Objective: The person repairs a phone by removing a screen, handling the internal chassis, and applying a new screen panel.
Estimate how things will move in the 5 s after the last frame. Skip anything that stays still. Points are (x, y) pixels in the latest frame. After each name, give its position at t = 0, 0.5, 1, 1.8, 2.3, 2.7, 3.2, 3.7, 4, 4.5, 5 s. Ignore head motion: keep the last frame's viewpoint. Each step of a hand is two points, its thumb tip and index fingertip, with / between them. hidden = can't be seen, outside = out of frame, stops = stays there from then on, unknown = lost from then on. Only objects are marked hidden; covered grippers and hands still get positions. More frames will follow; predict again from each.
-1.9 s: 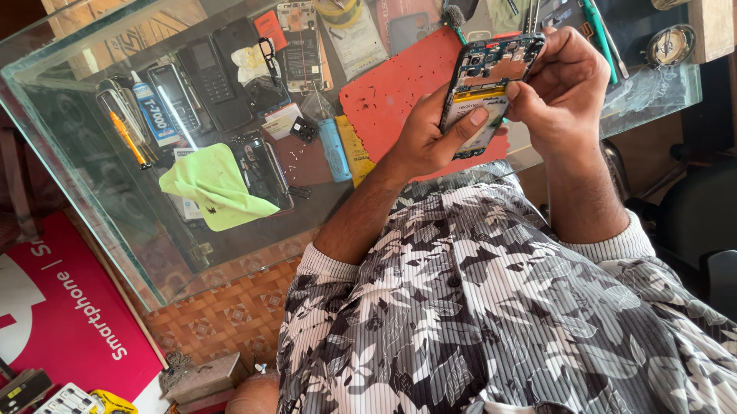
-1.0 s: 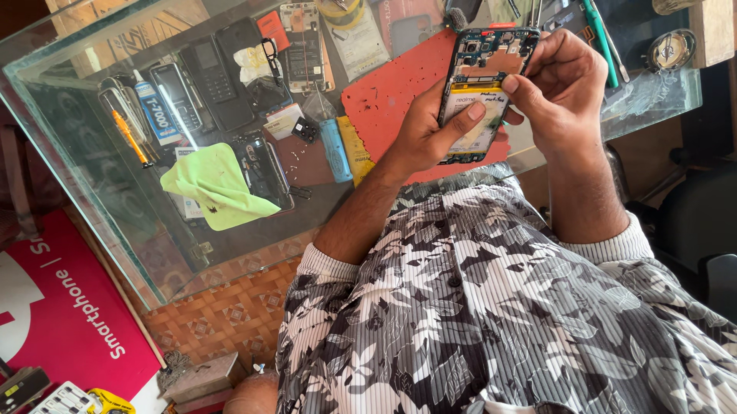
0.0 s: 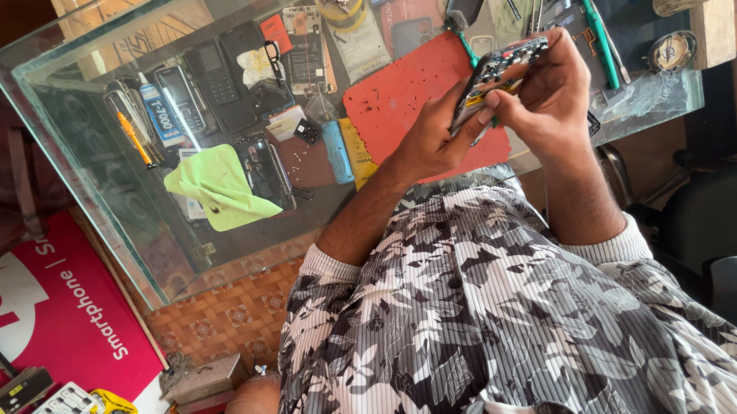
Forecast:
opened smartphone with black and orange screen film: (495, 83) (498, 83) (487, 80) (481, 84) (423, 74) (422, 93) (414, 82) (412, 85) (406, 86) (412, 94) (412, 102)
metal tweezers: (537, 18) (537, 18) (537, 18) (537, 18) (537, 18) (537, 18) (516, 30) (503, 47) (473, 89) (479, 104) (473, 111)
left hand: (488, 115)/(494, 78) (487, 117)/(490, 77) (480, 109)/(486, 68) (480, 100)/(486, 68) (389, 66)/(432, 32) (416, 64)/(414, 52) (412, 48)/(405, 48) (403, 47)/(397, 49) (388, 51)/(388, 51) (397, 59)/(396, 57) (401, 69)/(392, 57)
right hand: (492, 93)/(521, 60) (490, 96)/(518, 63) (491, 83)/(518, 38) (486, 74)/(518, 21) (437, 143)/(439, 99) (454, 123)/(452, 101) (527, 53)/(535, 37) (514, 47)/(520, 39) (491, 90)/(497, 75) (471, 100)/(475, 88) (463, 103)/(479, 99)

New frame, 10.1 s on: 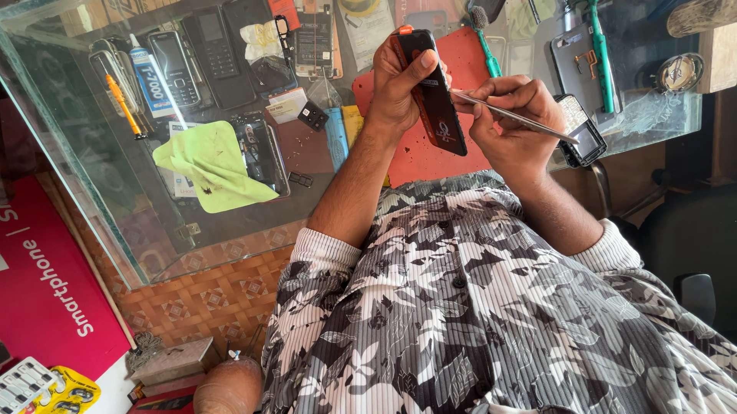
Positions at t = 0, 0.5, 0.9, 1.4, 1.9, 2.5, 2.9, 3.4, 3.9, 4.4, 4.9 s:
metal tweezers: (514, 116) (513, 116) (512, 116) (513, 116) (513, 116) (513, 115) (513, 115) (513, 116) (513, 116) (524, 108) (555, 45)
left hand: (431, 55)/(424, 51) (430, 55)/(424, 50) (429, 56)/(423, 49) (429, 56)/(422, 49) (428, 57)/(420, 43) (428, 56)/(421, 50) (428, 55)/(421, 51) (428, 55)/(421, 51) (429, 54)/(422, 51) (435, 53)/(430, 46) (428, 42)/(444, 30)
right hand: (477, 103)/(499, 100) (476, 103)/(498, 100) (476, 103)/(498, 100) (476, 103)/(497, 100) (476, 102)/(498, 101) (476, 102)/(498, 101) (475, 103)/(498, 101) (476, 102)/(497, 101) (476, 102)/(498, 101) (491, 91)/(512, 89) (545, 56)/(548, 29)

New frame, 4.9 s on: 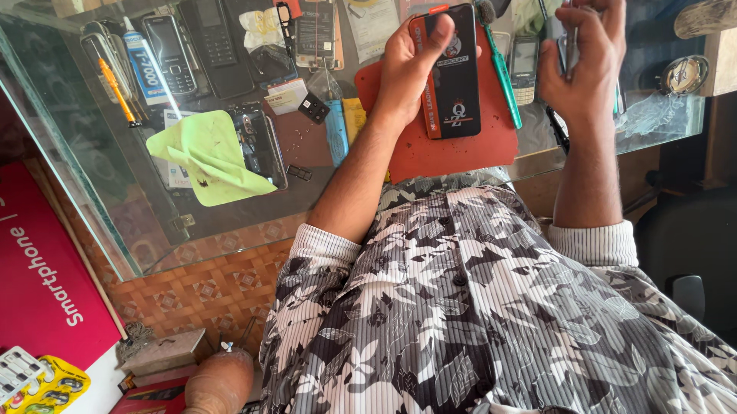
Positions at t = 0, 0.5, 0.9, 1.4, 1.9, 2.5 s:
opened smartphone with black and orange screen film: (449, 71) (457, 74) (454, 68) (461, 63) (500, 139) (522, 164)
metal tweezers: (570, 40) (560, 42) (550, 43) (550, 43) hidden hidden
left hand: (442, 31)/(457, 19) (410, 22)/(474, 23) (395, 16)/(472, 11) (403, 35)/(489, 30) (450, 96)/(520, 115) (452, 127)/(545, 131)
right hand: (558, 51)/(563, 23) (525, 51)/(537, 20) (481, 84)/(481, 69) (477, 104)/(478, 115) (669, 201)/(473, 100) (546, 189)/(513, 127)

